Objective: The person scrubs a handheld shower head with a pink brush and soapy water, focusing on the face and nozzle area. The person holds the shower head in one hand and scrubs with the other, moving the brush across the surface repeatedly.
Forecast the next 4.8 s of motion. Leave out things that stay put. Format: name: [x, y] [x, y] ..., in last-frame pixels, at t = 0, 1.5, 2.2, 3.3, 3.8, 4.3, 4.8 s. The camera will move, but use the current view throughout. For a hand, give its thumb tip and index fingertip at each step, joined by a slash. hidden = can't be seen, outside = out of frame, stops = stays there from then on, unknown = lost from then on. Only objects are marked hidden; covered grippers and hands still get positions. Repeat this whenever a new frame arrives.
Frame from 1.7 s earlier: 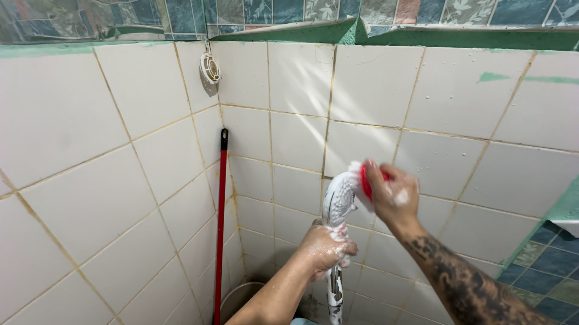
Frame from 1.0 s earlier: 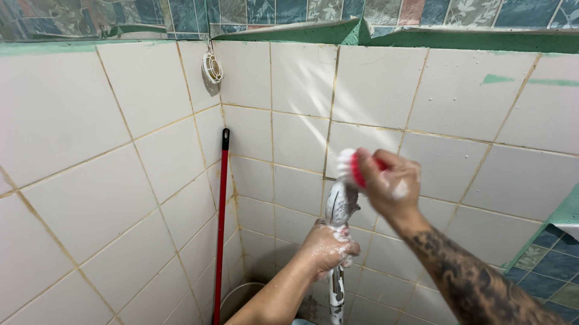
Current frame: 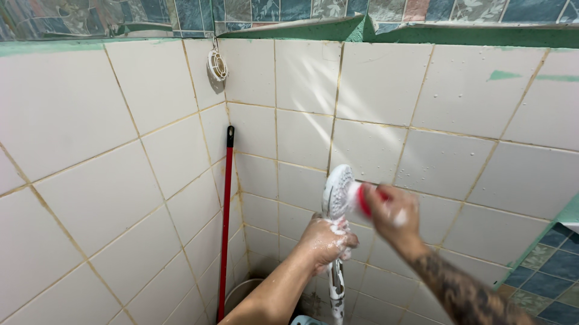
pink scrub brush: [364, 200] [379, 198] [370, 214] [382, 204] [379, 203] [378, 194] [378, 162]
left hand: [357, 242]/[345, 228] [364, 233]/[354, 225] [363, 251]/[349, 234] [365, 252]/[358, 241] [367, 247]/[361, 240] [367, 251]/[360, 242] [371, 242]/[364, 227]
right hand: [362, 185]/[372, 203] [384, 181]/[382, 194] [370, 201]/[372, 221] [369, 197]/[383, 210] [348, 201]/[371, 213] [355, 192]/[373, 200] [358, 162]/[375, 165]

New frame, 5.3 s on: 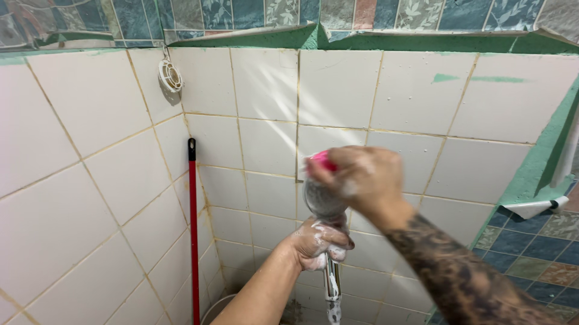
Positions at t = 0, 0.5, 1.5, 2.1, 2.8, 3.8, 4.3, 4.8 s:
white and chrome handheld shower head: [324, 202] [323, 206] [318, 211] [321, 203] [329, 233] [322, 208] [312, 210] [309, 210]
pink scrub brush: [325, 163] [319, 169] [344, 206] [341, 212] [322, 190] [335, 219] [342, 217] [358, 209]
left hand: [349, 241]/[342, 230] [349, 244]/[339, 231] [344, 237]/[333, 244] [346, 245]/[342, 237] [361, 261]/[353, 241] [345, 247]/[345, 243] [342, 243]/[344, 238] [340, 249]/[330, 238]
right hand: [304, 163]/[324, 171] [304, 169]/[325, 179] [317, 206]/[337, 213] [309, 221]/[328, 224] [303, 192]/[327, 200] [304, 228]/[326, 237] [312, 222]/[335, 229] [332, 212]/[354, 222]

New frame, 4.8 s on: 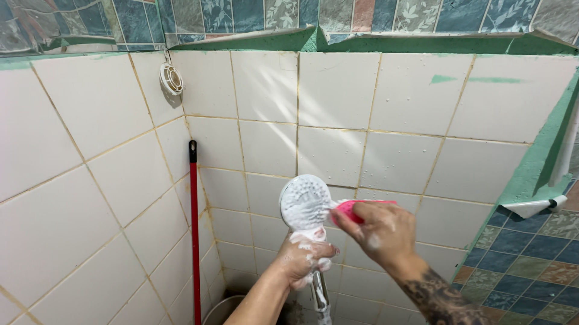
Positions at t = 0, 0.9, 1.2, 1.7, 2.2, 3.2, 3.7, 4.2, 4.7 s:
white and chrome handheld shower head: [306, 211] [323, 206] [307, 225] [310, 227] [324, 241] [319, 245] [320, 210] [319, 199] [312, 210]
pink scrub brush: [355, 210] [296, 235] [336, 232] [343, 225] [321, 195] [321, 201] [314, 233] [312, 209] [307, 167]
left hand: [337, 250]/[327, 239] [278, 250]/[305, 261] [338, 263]/[332, 256] [337, 267]/[328, 255] [344, 281]/[339, 267] [345, 274]/[337, 269] [334, 252]/[338, 249] [339, 253]/[337, 246] [338, 235]/[330, 227]
right hand: [329, 214]/[350, 223] [269, 259]/[297, 262] [333, 204]/[336, 222] [348, 194]/[342, 215] [304, 197]/[323, 202] [308, 235]/[318, 222] [285, 248]/[311, 256] [286, 219]/[306, 227] [296, 171]/[314, 178]

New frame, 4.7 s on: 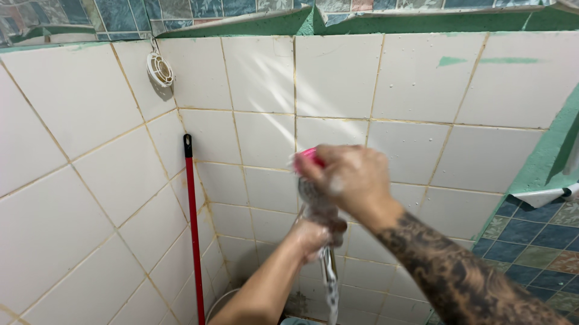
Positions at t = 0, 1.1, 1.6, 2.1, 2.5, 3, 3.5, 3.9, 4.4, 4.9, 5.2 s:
white and chrome handheld shower head: [318, 202] [322, 203] [322, 201] [320, 201] [314, 201] [295, 196] [276, 201] [280, 215] [265, 230] [177, 312] outside
pink scrub brush: [311, 159] [320, 161] [339, 164] [334, 168] [343, 180] [314, 200] [296, 205] [301, 199] [297, 219] [212, 270] [180, 311]
left hand: [344, 228]/[335, 220] [346, 236]/[339, 223] [350, 240]/[339, 231] [349, 242]/[341, 234] [339, 242]/[332, 235] [327, 239]/[323, 237] [307, 246]/[299, 236] [305, 242]/[306, 242] [282, 254]/[285, 257] [212, 316]/[215, 323] outside
right hand: [299, 163]/[318, 171] [306, 163]/[327, 171] [325, 165]/[345, 171] [320, 168]/[337, 174] [329, 181]/[349, 188] [291, 206]/[305, 207] [264, 221]/[280, 221] [305, 174]/[307, 191] [304, 179]/[289, 201] [189, 233]/[168, 261] [155, 268]/[133, 301]

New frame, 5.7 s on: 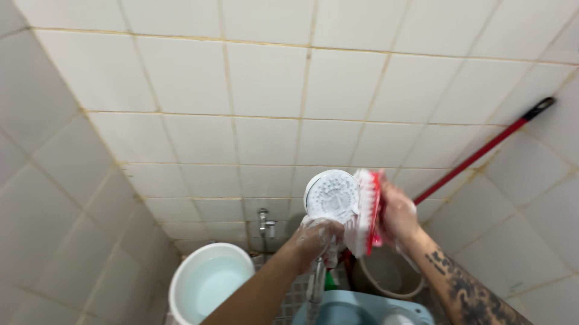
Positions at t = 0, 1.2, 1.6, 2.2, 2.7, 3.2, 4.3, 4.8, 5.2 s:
white and chrome handheld shower head: [331, 204] outside outside outside outside outside outside outside outside
pink scrub brush: [368, 212] outside outside hidden outside hidden hidden hidden outside
left hand: [342, 230]/[339, 237] outside outside outside outside outside outside outside outside

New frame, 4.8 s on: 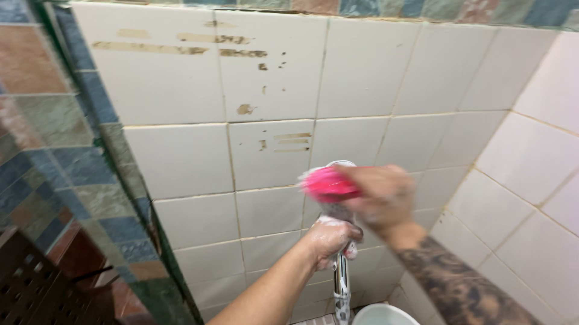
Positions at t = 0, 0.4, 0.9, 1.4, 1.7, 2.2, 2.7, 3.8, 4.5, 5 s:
white and chrome handheld shower head: [337, 206] [332, 186] [305, 170] [320, 169] [309, 188] [316, 200] [292, 176] [289, 168] [283, 177] [282, 176]
pink scrub brush: [330, 184] [370, 183] [336, 176] [317, 186] [323, 178] [332, 162] [332, 220] [336, 250] [320, 249] [319, 244]
left hand: [363, 235]/[359, 232] [355, 226]/[349, 220] [329, 210]/[326, 209] [345, 219]/[342, 216] [338, 221]/[333, 221] [337, 235]/[332, 229] [305, 175]/[321, 185] [297, 162]/[320, 176] [293, 172]/[316, 186] [290, 170]/[314, 184]
right hand: [336, 194]/[336, 170] [362, 188]/[370, 162] [326, 188]/[332, 162] [319, 197]/[317, 172] [322, 185]/[324, 159] [325, 164]/[329, 145] [333, 237]/[348, 212] [319, 258]/[336, 231] [308, 259]/[323, 231] [305, 256]/[322, 229]

